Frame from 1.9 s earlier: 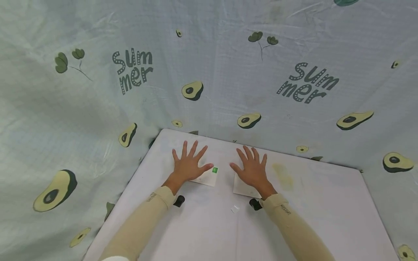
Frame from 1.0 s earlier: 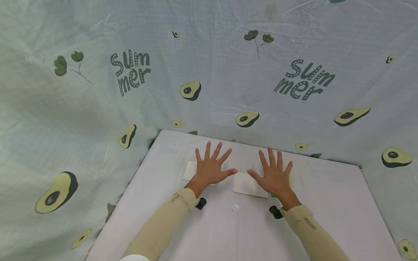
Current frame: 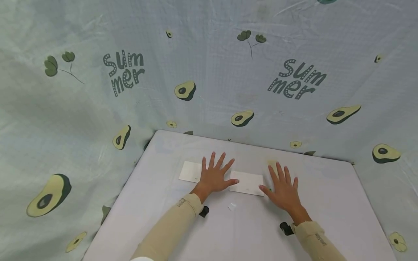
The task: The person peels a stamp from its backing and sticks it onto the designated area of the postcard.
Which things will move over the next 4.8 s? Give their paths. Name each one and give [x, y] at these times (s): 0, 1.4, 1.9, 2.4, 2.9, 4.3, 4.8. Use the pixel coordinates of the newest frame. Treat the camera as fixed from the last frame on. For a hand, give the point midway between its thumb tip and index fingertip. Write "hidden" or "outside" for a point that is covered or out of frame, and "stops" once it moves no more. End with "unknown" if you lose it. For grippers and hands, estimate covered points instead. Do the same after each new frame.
green stamp: hidden [270, 192] [268, 184] [267, 176] [264, 167] [249, 164] [248, 161]
left hand: [233, 170] [233, 180] [232, 180] [233, 182] [233, 180] [243, 161] [243, 160]
right hand: [262, 176] [265, 192] [267, 188] [266, 176] [261, 169] [245, 163] [242, 168]

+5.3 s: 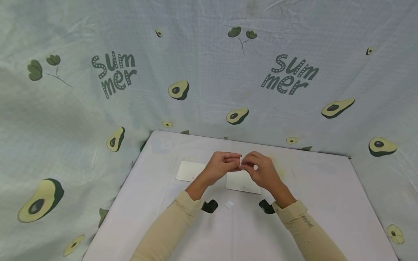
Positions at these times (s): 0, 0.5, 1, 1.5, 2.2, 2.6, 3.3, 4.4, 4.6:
small translucent stamp backing: hidden hidden hidden hidden hidden hidden [247, 167] [277, 208] [277, 208]
right hand: [238, 167] [238, 166] [238, 167] [238, 167] [240, 169] [239, 169] [243, 166] [271, 182] [256, 177]

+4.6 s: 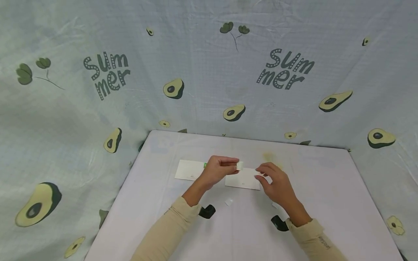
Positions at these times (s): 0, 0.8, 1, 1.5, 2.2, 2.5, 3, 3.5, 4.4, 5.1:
green stamp: [240, 166] [245, 170] [248, 171] [247, 167] [254, 165] [255, 167] [257, 170] stops
left hand: [235, 164] [242, 171] [245, 171] [243, 171] [229, 174] [229, 176] [232, 177] unknown
right hand: [254, 174] [245, 171] [245, 168] [245, 162] [252, 160] [253, 163] [255, 166] [254, 169] [254, 171] [257, 170]

